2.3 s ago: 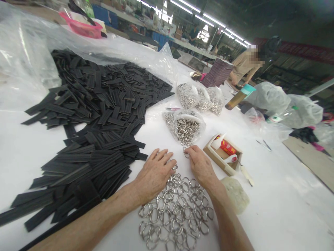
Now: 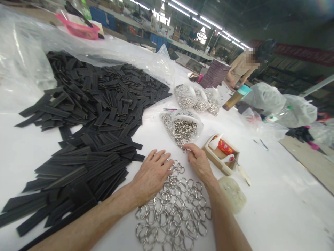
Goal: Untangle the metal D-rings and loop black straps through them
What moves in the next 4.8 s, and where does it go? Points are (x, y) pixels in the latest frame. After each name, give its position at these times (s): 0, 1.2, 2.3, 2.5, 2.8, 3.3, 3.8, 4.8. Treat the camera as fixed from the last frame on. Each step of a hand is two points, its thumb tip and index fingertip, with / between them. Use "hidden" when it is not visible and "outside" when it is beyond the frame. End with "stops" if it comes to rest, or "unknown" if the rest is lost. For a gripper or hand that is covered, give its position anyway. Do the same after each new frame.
silver metal D-ring: (185, 150) (186, 152) (184, 163) (179, 169) hidden hidden hidden hidden
right hand: (190, 153)/(181, 148) (193, 155)/(186, 149) (192, 164)/(183, 165) (186, 168)/(179, 172) (192, 153)/(184, 146) (194, 153)/(187, 148) (193, 154)/(185, 149) (185, 157)/(180, 159)

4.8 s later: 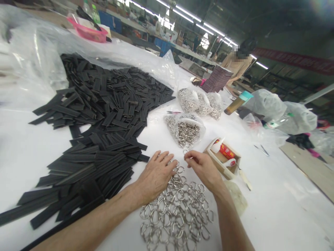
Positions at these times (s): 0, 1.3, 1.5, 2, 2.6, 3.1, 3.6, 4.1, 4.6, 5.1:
silver metal D-ring: hidden (185, 153) (184, 152) (188, 154) (186, 161) hidden hidden hidden hidden hidden
silver metal D-ring: hidden hidden hidden hidden hidden hidden hidden (185, 155) (192, 159) (186, 159)
right hand: (189, 159)/(184, 161) (192, 155)/(185, 154) (191, 157)/(184, 155) (193, 163)/(183, 160) (193, 157)/(184, 150) (190, 174)/(180, 175) (189, 149)/(181, 143) (192, 158)/(183, 151) (200, 162)/(195, 161) (193, 166)/(184, 161)

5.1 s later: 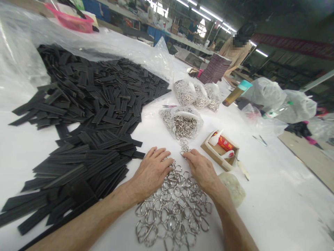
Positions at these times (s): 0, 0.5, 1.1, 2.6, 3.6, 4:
silver metal D-ring: (183, 153) (181, 166) (184, 169) hidden hidden hidden
silver metal D-ring: hidden hidden (188, 155) (186, 167) hidden hidden
right hand: (190, 160)/(181, 156) (193, 179)/(180, 176) (194, 158)/(187, 157) (194, 170)/(186, 172) (184, 162)/(176, 159) (189, 155)/(181, 157)

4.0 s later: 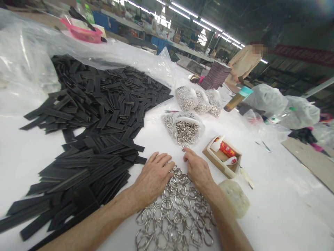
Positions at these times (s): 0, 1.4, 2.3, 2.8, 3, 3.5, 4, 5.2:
silver metal D-ring: (184, 149) (184, 148) (182, 152) (181, 160) (179, 165) hidden hidden hidden
silver metal D-ring: hidden hidden hidden (185, 148) (185, 148) (186, 151) (178, 160) hidden
right hand: (191, 161)/(182, 162) (191, 153)/(182, 148) (188, 156)/(179, 147) (190, 162)/(182, 162) (189, 167)/(181, 169) (192, 158)/(183, 154) (188, 169)/(181, 171) (192, 157)/(184, 148)

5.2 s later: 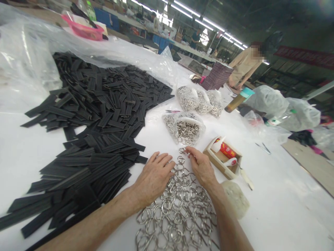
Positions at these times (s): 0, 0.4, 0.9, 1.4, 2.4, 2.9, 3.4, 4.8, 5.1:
silver metal D-ring: hidden hidden hidden (186, 149) (187, 149) (186, 151) (176, 156) stops
left hand: (172, 172)/(176, 168) (172, 172)/(175, 168) (172, 172)/(175, 168) (173, 172)/(176, 168) (172, 173)/(175, 168) (172, 172)/(175, 168) (172, 171)/(177, 163) (170, 172)/(176, 164) (176, 178)/(180, 168)
right hand: (192, 157)/(185, 148) (190, 158)/(183, 150) (190, 159)/(185, 151) (190, 160)/(184, 153) (195, 154)/(189, 150) (193, 156)/(184, 150) (185, 169)/(177, 169) (179, 135)/(178, 132) (188, 136)/(184, 132)

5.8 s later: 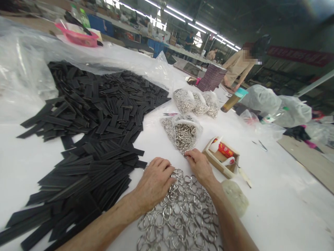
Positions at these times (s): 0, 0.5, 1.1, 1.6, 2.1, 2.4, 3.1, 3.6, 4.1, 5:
silver metal D-ring: (186, 155) (182, 168) (182, 168) hidden hidden hidden hidden hidden hidden hidden
silver metal D-ring: hidden hidden (183, 155) (175, 173) hidden hidden hidden hidden hidden hidden
silver metal D-ring: hidden hidden hidden hidden hidden (187, 152) (179, 171) hidden hidden hidden
silver metal D-ring: hidden hidden hidden hidden hidden hidden hidden (182, 155) (183, 156) (184, 164)
left hand: (173, 177)/(175, 175) (172, 176)/(176, 171) (172, 175)/(176, 172) (174, 177)/(177, 167) (174, 177)/(177, 170) stops
right hand: (189, 157)/(183, 157) (190, 172)/(182, 172) (190, 161)/(183, 162) (182, 175)/(176, 179) (188, 159)/(181, 160) (196, 158)/(189, 160) (189, 169)/(183, 174) (192, 160)/(186, 162) (193, 163)/(187, 165) (195, 169)/(188, 173)

